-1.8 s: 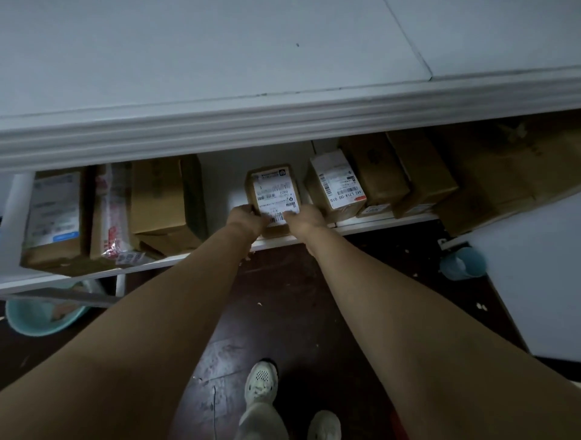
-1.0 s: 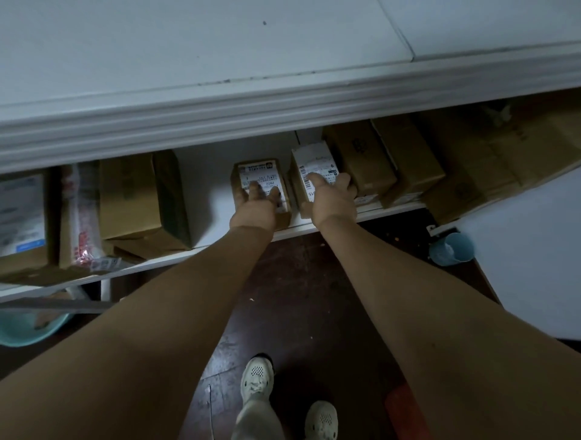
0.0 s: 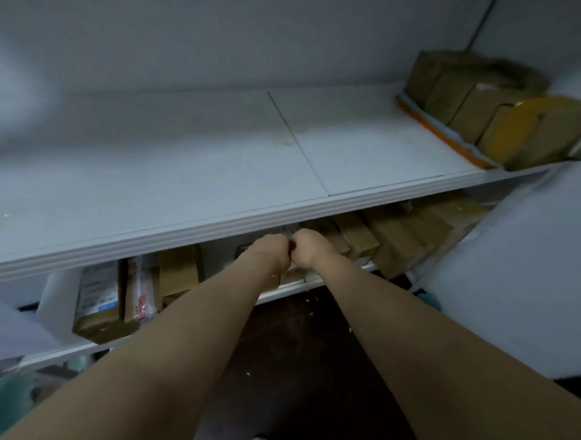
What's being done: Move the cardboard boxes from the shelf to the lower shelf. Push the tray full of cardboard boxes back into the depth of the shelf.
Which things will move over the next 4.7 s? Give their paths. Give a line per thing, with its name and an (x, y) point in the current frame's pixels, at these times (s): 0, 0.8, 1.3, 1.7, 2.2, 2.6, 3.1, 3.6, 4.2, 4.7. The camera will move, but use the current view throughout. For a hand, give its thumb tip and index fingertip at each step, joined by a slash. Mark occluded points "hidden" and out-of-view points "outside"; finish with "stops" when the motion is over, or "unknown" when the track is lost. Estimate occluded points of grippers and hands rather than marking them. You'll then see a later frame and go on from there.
orange and blue tray of cardboard boxes: (486, 113) (486, 113) (486, 113) (491, 121) (470, 117) (431, 109) (436, 107) (435, 110) (445, 111) (460, 105)
left hand: (282, 254)/(282, 254) (416, 178)/(413, 171) (495, 177)/(477, 165) (482, 159)/(468, 145) (458, 151)/(445, 145) (457, 156)/(440, 144) (472, 150)/(444, 148) (459, 137)/(450, 143) (477, 136)/(469, 141) (435, 96)/(441, 92)
right hand: (296, 251)/(297, 259) (441, 183)/(432, 172) (559, 175)/(557, 176) (542, 165)/(533, 160) (525, 162)/(517, 161) (517, 150)/(513, 144) (518, 159)/(498, 169) (519, 149)/(512, 150) (507, 140)/(504, 142) (483, 135)/(478, 139)

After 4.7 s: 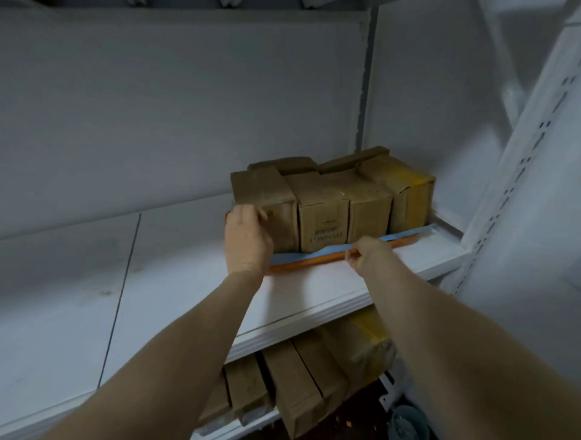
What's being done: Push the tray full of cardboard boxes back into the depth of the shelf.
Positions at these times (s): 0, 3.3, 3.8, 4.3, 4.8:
orange and blue tray of cardboard boxes: (329, 210) (340, 214) (334, 206) (341, 209) (354, 203)
left hand: (248, 228)/(260, 220) (310, 232)/(302, 230) unknown
right hand: (354, 245)/(358, 245) (340, 283)/(334, 281) (369, 278)/(375, 284) (396, 277)/(387, 281) (455, 234)/(454, 235)

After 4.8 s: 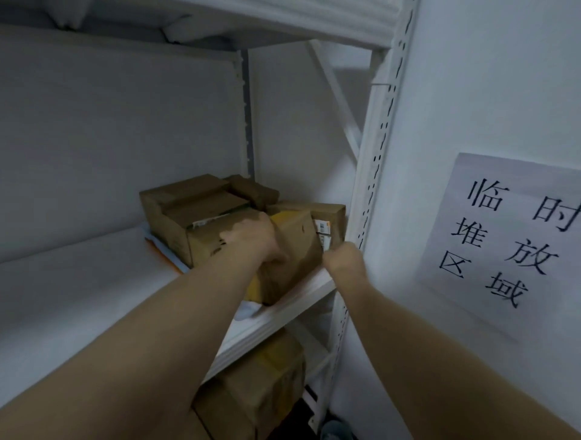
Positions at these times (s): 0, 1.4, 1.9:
orange and blue tray of cardboard boxes: (241, 236) (259, 241) (235, 254)
left hand: (289, 258)/(262, 221) (267, 276)/(244, 210) (218, 307)/(182, 225)
right hand: (328, 256)/(329, 257) (305, 204)/(308, 216) (253, 227)/(263, 221)

